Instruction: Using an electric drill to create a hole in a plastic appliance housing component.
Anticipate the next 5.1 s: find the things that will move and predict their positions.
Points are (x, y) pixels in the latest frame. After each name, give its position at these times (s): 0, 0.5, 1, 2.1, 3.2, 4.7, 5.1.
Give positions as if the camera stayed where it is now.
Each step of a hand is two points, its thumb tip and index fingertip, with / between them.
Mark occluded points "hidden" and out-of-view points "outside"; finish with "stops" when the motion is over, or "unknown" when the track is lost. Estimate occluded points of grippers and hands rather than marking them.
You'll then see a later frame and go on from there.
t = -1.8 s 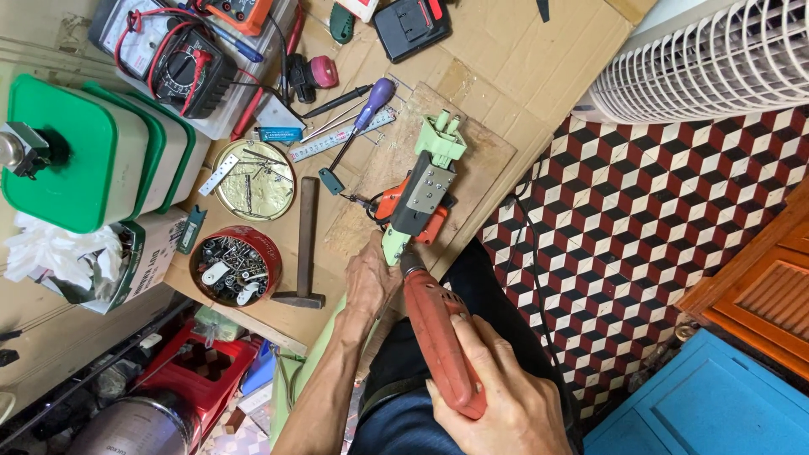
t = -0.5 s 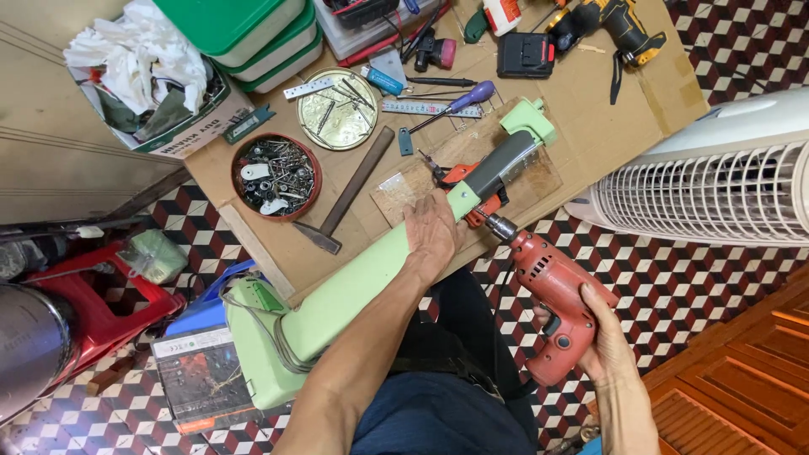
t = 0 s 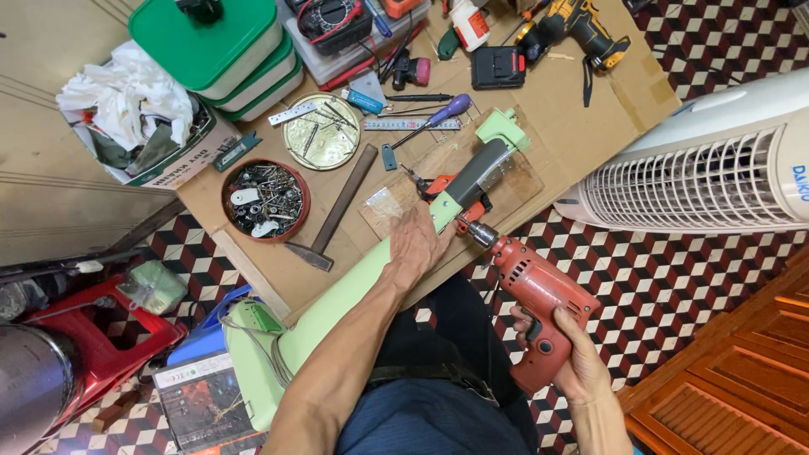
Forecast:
red corded electric drill: (541, 297) (535, 283) (540, 286) (546, 282) (543, 296) (550, 296) (563, 305)
light green plastic appliance housing: (360, 287) (360, 283) (359, 278) (360, 280) (359, 282) (362, 282) (365, 268)
thin metal drill bit: (460, 220) (458, 220) (455, 221) hidden (462, 228) hidden (478, 234)
left hand: (454, 227)/(428, 218) (451, 230)/(427, 218) (447, 231)/(423, 216) (446, 231)/(426, 217) (454, 231)/(455, 211) (458, 228)/(459, 216) (457, 230)/(465, 221)
right hand: (556, 310)/(537, 293) (538, 332)/(543, 284) (556, 307)/(541, 281) (553, 290)/(548, 270) (552, 307)/(546, 289) (571, 305)/(554, 285) (581, 323)/(570, 303)

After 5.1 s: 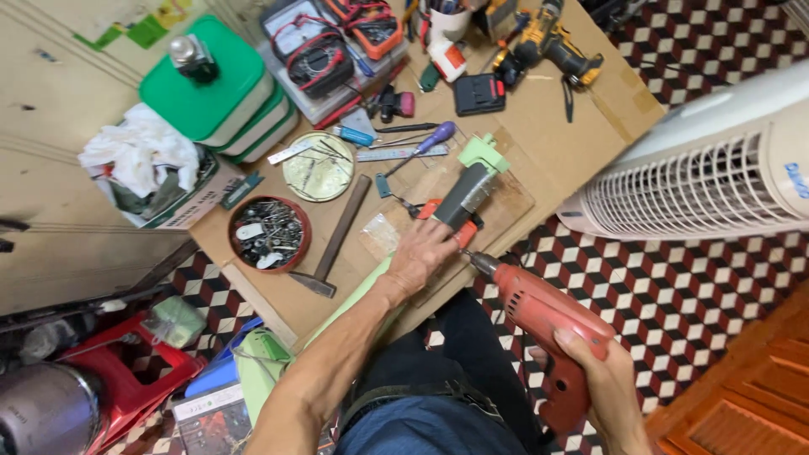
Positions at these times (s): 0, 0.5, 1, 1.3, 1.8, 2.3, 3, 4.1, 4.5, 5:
red corded electric drill: (550, 318) (537, 301) (523, 287) (528, 293) (526, 272) (523, 282) (512, 287) (504, 289) (498, 294) (489, 278)
thin metal drill bit: (464, 254) (437, 235) (426, 233) (431, 234) (424, 206) (413, 209) hidden hidden hidden hidden
thin metal drill bit: hidden hidden hidden hidden hidden hidden hidden (379, 202) (373, 198) (365, 192)
left hand: (446, 252)/(452, 243) (326, 199)/(323, 199) (327, 167)/(324, 169) (336, 167)/(321, 176) (333, 165)/(339, 166) (398, 182)/(412, 184) (410, 189)/(413, 193) (401, 177)/(414, 179) (292, 164)/(304, 159) (349, 185)/(371, 181)
right hand: (566, 334)/(558, 317) (555, 314)/(553, 293) (546, 309)/(550, 287) (548, 311)/(552, 287) (543, 290)/(537, 270) (546, 299)/(529, 269) (552, 322)/(516, 300) (516, 312)/(522, 279) (508, 312)/(513, 283) (512, 293)/(504, 268)

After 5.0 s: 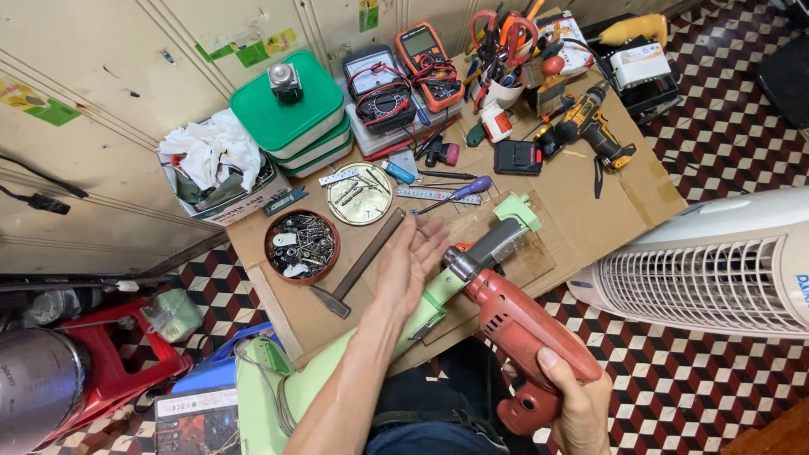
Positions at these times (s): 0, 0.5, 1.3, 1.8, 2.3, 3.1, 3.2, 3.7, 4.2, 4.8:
red corded electric drill: (525, 332) (546, 342) (557, 352) (553, 361) (557, 365) (554, 384) (552, 382) (537, 368) (536, 364) (532, 361)
light green plastic appliance housing: (411, 322) (411, 322) (411, 322) (411, 322) (411, 322) (379, 333) (375, 333) (399, 339) stops
thin metal drill bit: (420, 227) (443, 246) (495, 232) hidden hidden (500, 287) (501, 289) (491, 289) stops
left hand: (409, 218)/(426, 218) (470, 244)/(492, 242) (494, 240)/(512, 246) (500, 240)/(520, 247) (528, 245)/(535, 254) (455, 306)/(438, 276) (450, 306)/(439, 285) (453, 308)/(448, 279) stops
right hand: (548, 352)/(539, 327) (571, 361)/(558, 334) (595, 374)/(562, 348) (582, 384)/(563, 356) (577, 396)/(576, 369) (569, 413)/(579, 390) (562, 406)/(570, 383) (540, 396)/(557, 370) (539, 391)/(557, 368) (528, 385)/(553, 361)

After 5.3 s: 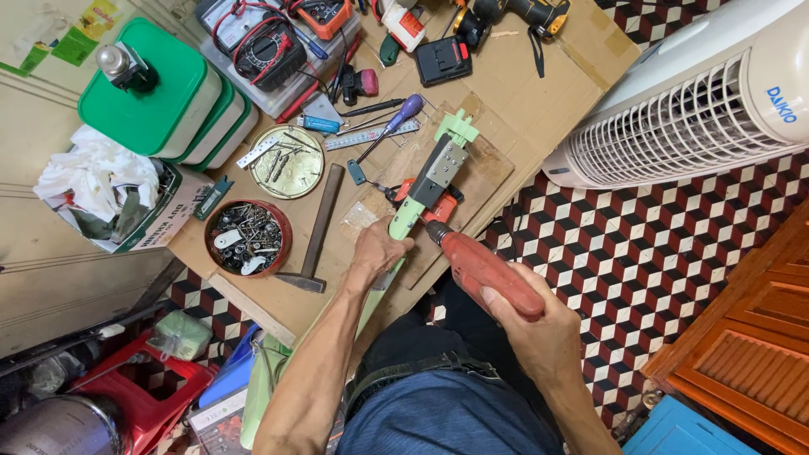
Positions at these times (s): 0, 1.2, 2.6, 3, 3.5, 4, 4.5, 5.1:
red corded electric drill: (487, 273) (484, 273) (482, 269) (482, 269) (484, 266) (481, 261) (489, 258) (492, 252)
light green plastic appliance housing: (369, 297) (366, 301) (344, 289) (343, 290) (344, 290) (372, 301) stops
right hand: (490, 295)/(510, 266) (490, 291)/(503, 272) (489, 284)/(498, 264) (489, 282)/(495, 264) (490, 276)/(498, 258) (483, 281)/(496, 257) (489, 276)/(503, 254) (493, 270)/(501, 248)

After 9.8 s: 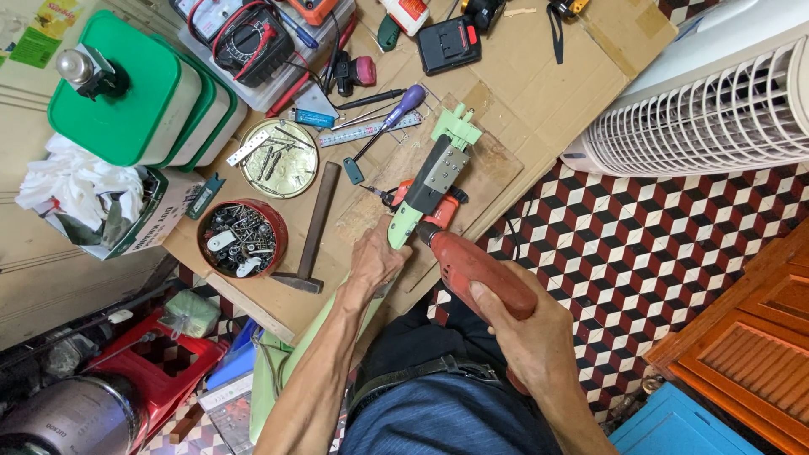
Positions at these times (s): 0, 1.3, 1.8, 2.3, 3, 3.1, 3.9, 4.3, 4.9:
red corded electric drill: (478, 273) (474, 265) (469, 263) (470, 265) (469, 266) (478, 270) (532, 303) (532, 309) (511, 293)
light green plastic appliance housing: (364, 303) (338, 293) (336, 294) (335, 296) (334, 296) (333, 298) (337, 301) (345, 299) (342, 324)
thin metal drill bit: hidden hidden hidden hidden hidden hidden (433, 221) (432, 223) (388, 202)
left hand: (408, 252)/(395, 221) (405, 246)/(390, 214) (404, 244)/(389, 213) (406, 245)/(390, 213) (407, 243)/(394, 215) (406, 241)/(394, 215) (414, 243)/(390, 218) (420, 226)/(391, 191) (399, 226)/(435, 208)
right hand: (480, 289)/(500, 271) (472, 279)/(496, 260) (468, 278)/(492, 258) (470, 280)/(491, 258) (473, 280)/(488, 260) (483, 283)/(494, 264) (553, 325)/(557, 290) (554, 333)/(556, 296) (544, 314)/(530, 277)

